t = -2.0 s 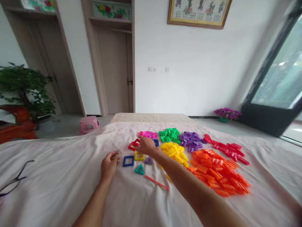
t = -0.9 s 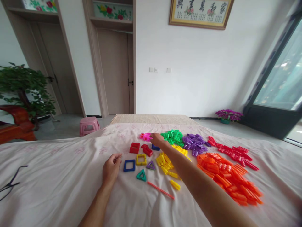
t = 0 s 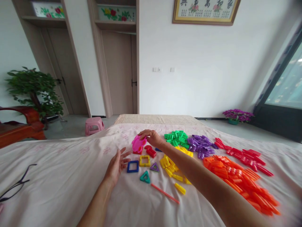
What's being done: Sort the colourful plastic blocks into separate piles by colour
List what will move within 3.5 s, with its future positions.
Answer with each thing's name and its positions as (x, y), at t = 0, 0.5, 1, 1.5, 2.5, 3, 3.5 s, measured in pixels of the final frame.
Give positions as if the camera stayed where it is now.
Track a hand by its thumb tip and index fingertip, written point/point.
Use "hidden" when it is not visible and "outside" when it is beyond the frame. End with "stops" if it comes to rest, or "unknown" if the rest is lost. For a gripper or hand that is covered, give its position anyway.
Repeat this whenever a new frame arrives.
pink paw-shaped plate: (139, 143) (127, 148) (146, 132) (149, 138) stops
left hand: (121, 148)/(126, 148) (125, 152)/(121, 152) (120, 152)/(115, 150) (127, 158)/(126, 155) (132, 164)/(133, 161) (136, 165)/(135, 161) (138, 167)/(137, 161)
right hand: (144, 139)/(140, 141) (138, 148)/(136, 140) (153, 136)/(153, 134) (160, 143)/(157, 137) (154, 147)/(149, 145) (150, 155)/(148, 149) (151, 156)/(146, 149)

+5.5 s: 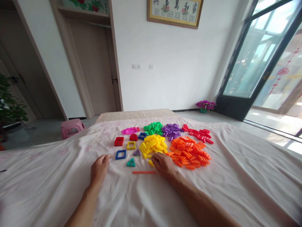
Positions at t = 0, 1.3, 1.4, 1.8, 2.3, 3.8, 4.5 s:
left hand: (109, 154)/(112, 157) (101, 161)/(103, 159) (102, 162)/(104, 160) (103, 162)/(105, 161) stops
right hand: (153, 158)/(152, 162) (152, 162)/(152, 165) (152, 162)/(152, 165) (152, 164)/(152, 167) stops

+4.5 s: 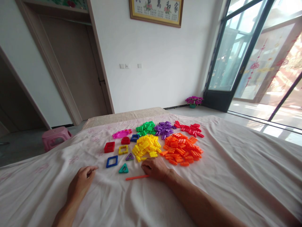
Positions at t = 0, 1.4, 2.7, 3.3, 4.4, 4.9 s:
pile of yellow blocks: (147, 147) (147, 147) (118, 166) (118, 165) (103, 167) (98, 170)
pile of orange blocks: (182, 149) (182, 149) (182, 149) (182, 149) (181, 150) (161, 157)
yellow square frame: (123, 149) (123, 149) hidden (113, 150) hidden hidden
teal triangle tile: (124, 169) (124, 169) (118, 178) (118, 179) (99, 196) (93, 196)
purple triangle tile: (130, 157) (130, 157) hidden (105, 173) hidden hidden
left hand: (93, 170)/(96, 169) (93, 171)/(97, 168) (112, 169)/(109, 155) (102, 162)/(104, 155) (130, 174)/(134, 168) (120, 168)/(124, 161)
right hand: (146, 168)/(146, 171) (149, 152)/(146, 151) (112, 152)/(109, 153) (130, 149)/(128, 147) (183, 134)/(180, 134) unknown

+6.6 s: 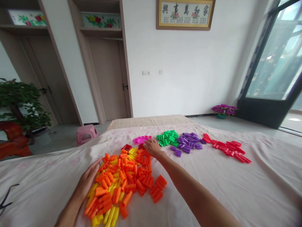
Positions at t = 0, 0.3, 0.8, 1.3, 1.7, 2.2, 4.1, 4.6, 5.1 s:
pile of yellow blocks: (109, 192) (108, 194) (100, 195) (109, 179) stops
pile of orange blocks: (124, 180) (121, 180) (117, 192) (129, 172) stops
pile of green blocks: (168, 138) (168, 138) (168, 138) (166, 138) (159, 144) (147, 159) (143, 156) stops
pile of purple blocks: (189, 142) (189, 142) (189, 142) (192, 142) (185, 149) (189, 142) (181, 150) (180, 151) (176, 155)
pile of red blocks: (228, 148) (228, 148) (228, 148) (228, 148) (228, 148) (228, 148) (228, 148) (224, 149) (192, 163)
dark blue square tiles: (151, 146) (151, 146) (151, 146) (151, 146) (142, 148) stops
right hand: (144, 145)/(143, 144) (134, 150)/(133, 151) (128, 153)/(125, 154) (171, 136)/(172, 134) (156, 149)/(156, 146) (148, 163)/(150, 156) (190, 142)/(187, 140) (222, 145)/(221, 142) (185, 156)/(180, 152)

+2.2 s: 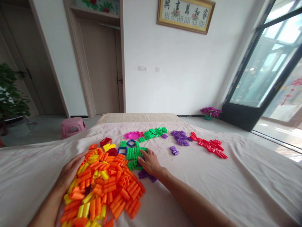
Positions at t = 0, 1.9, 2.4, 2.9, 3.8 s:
pile of purple blocks: (178, 139) (170, 146) (169, 147) (165, 151) (154, 161)
pile of red blocks: (210, 145) (210, 145) (208, 146) (179, 158) (172, 164)
right hand: (138, 157)/(140, 150) (179, 139)/(176, 136) (206, 142)/(206, 140) (173, 151)/(169, 147) (167, 152)/(164, 152)

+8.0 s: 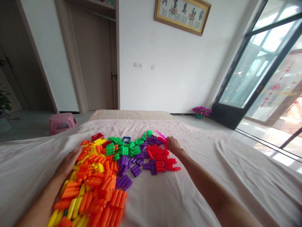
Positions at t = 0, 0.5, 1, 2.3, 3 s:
pink paw-shaped plate: (162, 136) (127, 137) (181, 148) (144, 134) (142, 132)
pile of yellow blocks: (83, 177) (97, 174) (97, 171) (97, 159) (94, 157)
pile of orange blocks: (94, 185) (108, 184) (113, 190) (121, 169) (110, 155)
pile of green blocks: (126, 148) (117, 145) (126, 133) stops
pile of purple blocks: (133, 164) (136, 167) (137, 168) (137, 153) (136, 145)
pile of red blocks: (160, 156) (159, 164) (159, 165) (139, 170) (146, 153)
left hand: (80, 150)/(84, 147) (99, 142)/(101, 140) (106, 135)/(110, 132) (128, 154)/(132, 146) (131, 161)/(136, 155)
right hand: (170, 143)/(167, 142) (136, 146)/(133, 145) (188, 150)/(185, 153) (145, 142)/(141, 146) (148, 138)/(145, 139)

